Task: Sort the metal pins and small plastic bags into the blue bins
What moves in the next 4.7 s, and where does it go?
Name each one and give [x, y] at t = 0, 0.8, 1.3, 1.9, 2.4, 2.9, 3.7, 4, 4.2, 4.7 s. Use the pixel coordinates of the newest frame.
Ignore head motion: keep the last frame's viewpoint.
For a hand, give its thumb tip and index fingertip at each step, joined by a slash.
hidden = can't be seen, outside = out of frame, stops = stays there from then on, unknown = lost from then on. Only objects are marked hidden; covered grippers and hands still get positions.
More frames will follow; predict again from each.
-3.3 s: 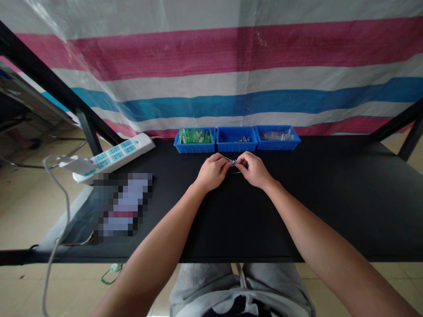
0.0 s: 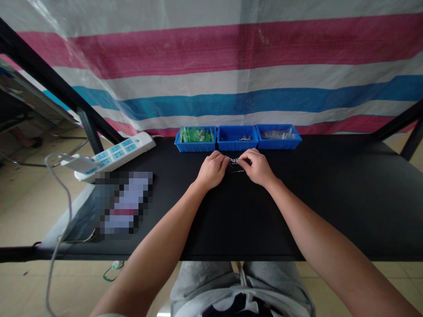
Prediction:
thin metal pin: [234, 160] [234, 161] [243, 141] hidden hidden hidden hidden hidden hidden hidden
thin metal pin: hidden hidden hidden hidden [234, 160] [234, 160] [237, 161] [245, 140] [251, 130] hidden
left hand: [228, 158]/[229, 164] [228, 160]/[230, 163] [225, 161]/[226, 155] [225, 164]/[226, 165] [228, 160]/[229, 161] [229, 158]/[229, 163] [232, 163]/[235, 164] [229, 162]/[228, 154] [227, 163]/[227, 154] [226, 164]/[229, 162]
right hand: [236, 160]/[239, 164] [236, 163]/[236, 162] [247, 155]/[244, 143] [246, 158]/[249, 134] [238, 158]/[240, 167] [236, 161]/[239, 164] [242, 163]/[242, 165] [246, 155]/[244, 145] [245, 154]/[248, 135] [240, 156]/[248, 136]

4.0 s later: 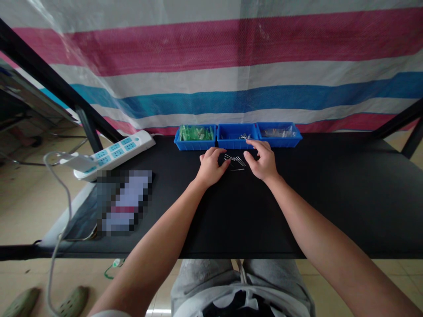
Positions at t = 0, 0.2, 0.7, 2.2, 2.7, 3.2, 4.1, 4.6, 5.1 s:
thin metal pin: [245, 138] [251, 128] hidden hidden hidden hidden hidden hidden hidden
thin metal pin: hidden hidden hidden [234, 158] [235, 159] [243, 133] hidden hidden hidden
left hand: [229, 160]/[227, 152] [226, 161]/[226, 153] [225, 162]/[229, 160] [231, 157]/[230, 166] [232, 160]/[232, 161] [227, 161]/[227, 154] [227, 164]/[226, 164] [228, 159]/[228, 161] [228, 159]/[229, 163]
right hand: [246, 153]/[244, 143] [244, 152]/[248, 133] [240, 154]/[248, 135] [236, 159]/[235, 162] [238, 164]/[236, 162] [244, 155]/[242, 139] [244, 156]/[242, 148] [236, 159]/[238, 166] [236, 159]/[235, 160]

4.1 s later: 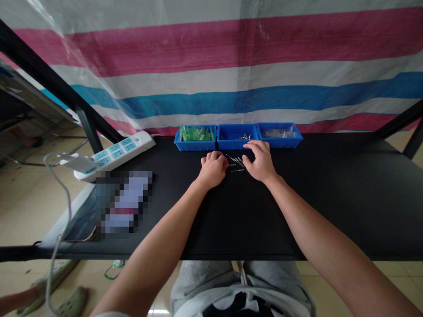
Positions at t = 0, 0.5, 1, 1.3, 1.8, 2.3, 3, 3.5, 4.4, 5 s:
thin metal pin: hidden [233, 159] [233, 159] [233, 159] [234, 157] [248, 130] hidden hidden hidden hidden
thin metal pin: hidden hidden hidden hidden hidden hidden [231, 165] [234, 158] [233, 158] [235, 151]
left hand: [227, 164]/[227, 165] [229, 160]/[229, 161] [229, 160]/[230, 163] [230, 159]/[230, 163] [229, 159]/[230, 157] [225, 161]/[230, 153] [227, 163]/[228, 164] [230, 158]/[231, 160] [228, 156]/[229, 163] [227, 156]/[228, 153]
right hand: [245, 156]/[242, 148] [236, 160]/[239, 166] [236, 159]/[235, 161] [237, 159]/[235, 161] [240, 160]/[238, 156] [245, 153]/[247, 135] [244, 152]/[245, 140] [236, 158]/[235, 164] [237, 158]/[234, 162] [243, 157]/[240, 152]

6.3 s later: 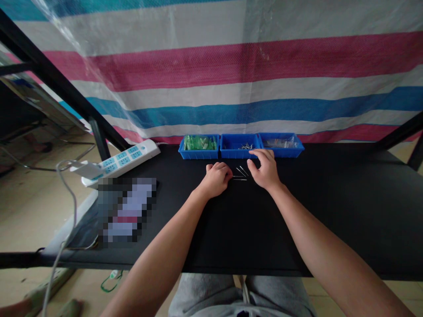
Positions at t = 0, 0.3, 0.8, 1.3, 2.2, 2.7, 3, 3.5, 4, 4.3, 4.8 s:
thin metal pin: [236, 176] [234, 167] [236, 165] [235, 166] hidden hidden hidden hidden hidden hidden hidden
thin metal pin: [241, 180] [241, 180] [241, 180] [241, 180] [241, 180] [241, 180] [241, 181] [236, 171] [236, 168] stops
left hand: [230, 175]/[231, 178] [227, 168]/[229, 170] [230, 165]/[231, 165] [231, 165]/[232, 171] [230, 169]/[231, 162] [236, 179]/[236, 177] [235, 179]/[234, 181] [229, 170]/[231, 173] [232, 166]/[232, 172] stops
right hand: [250, 160]/[247, 154] [240, 167]/[241, 175] [241, 164]/[239, 172] [238, 169]/[235, 169] [249, 163]/[250, 145] [252, 162]/[249, 163] [248, 165]/[246, 167] [239, 173]/[241, 177] [238, 167]/[239, 173] [239, 168]/[238, 171] [241, 167]/[240, 169]

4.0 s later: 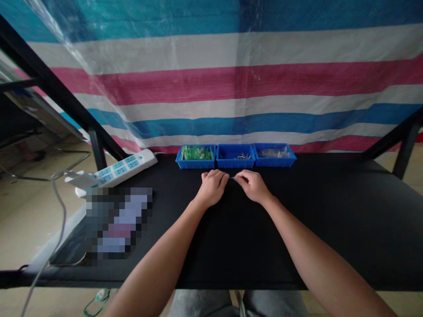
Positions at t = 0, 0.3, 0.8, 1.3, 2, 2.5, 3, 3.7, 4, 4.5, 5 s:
thin metal pin: [232, 178] [232, 177] [234, 178] [234, 178] [239, 159] hidden hidden hidden hidden hidden hidden
left hand: [228, 176]/[228, 181] [226, 177]/[228, 179] [228, 175]/[229, 182] [230, 178]/[231, 181] [228, 177]/[226, 169] [225, 177]/[225, 170] [225, 178]/[227, 173] [230, 183]/[231, 181] stops
right hand: [234, 177]/[235, 183] [235, 178]/[234, 181] [237, 177]/[236, 179] [235, 179]/[236, 179] [243, 172]/[241, 167] [242, 166]/[236, 156] [239, 183]/[241, 182] [239, 180]/[241, 183] [236, 179]/[236, 184] stops

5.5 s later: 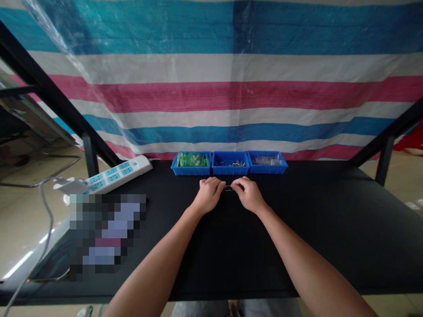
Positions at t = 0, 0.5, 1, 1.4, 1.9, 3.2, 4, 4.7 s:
thin metal pin: [228, 185] [231, 185] [231, 185] [229, 162] hidden hidden hidden hidden
thin metal pin: [229, 190] [229, 190] [229, 190] [229, 190] [229, 190] [230, 186] [228, 185] [228, 165]
left hand: [225, 181]/[224, 191] [226, 185]/[226, 188] [226, 185]/[227, 185] [223, 184]/[224, 180] [221, 185]/[224, 182] [225, 183]/[225, 188] [223, 184]/[225, 186] [215, 183]/[218, 179]
right hand: [232, 184]/[232, 188] [234, 183]/[233, 188] [234, 188]/[233, 189] [233, 169]/[230, 166] [240, 179]/[237, 179] [231, 185]/[232, 192] [232, 189]/[231, 186] [234, 167]/[230, 162]

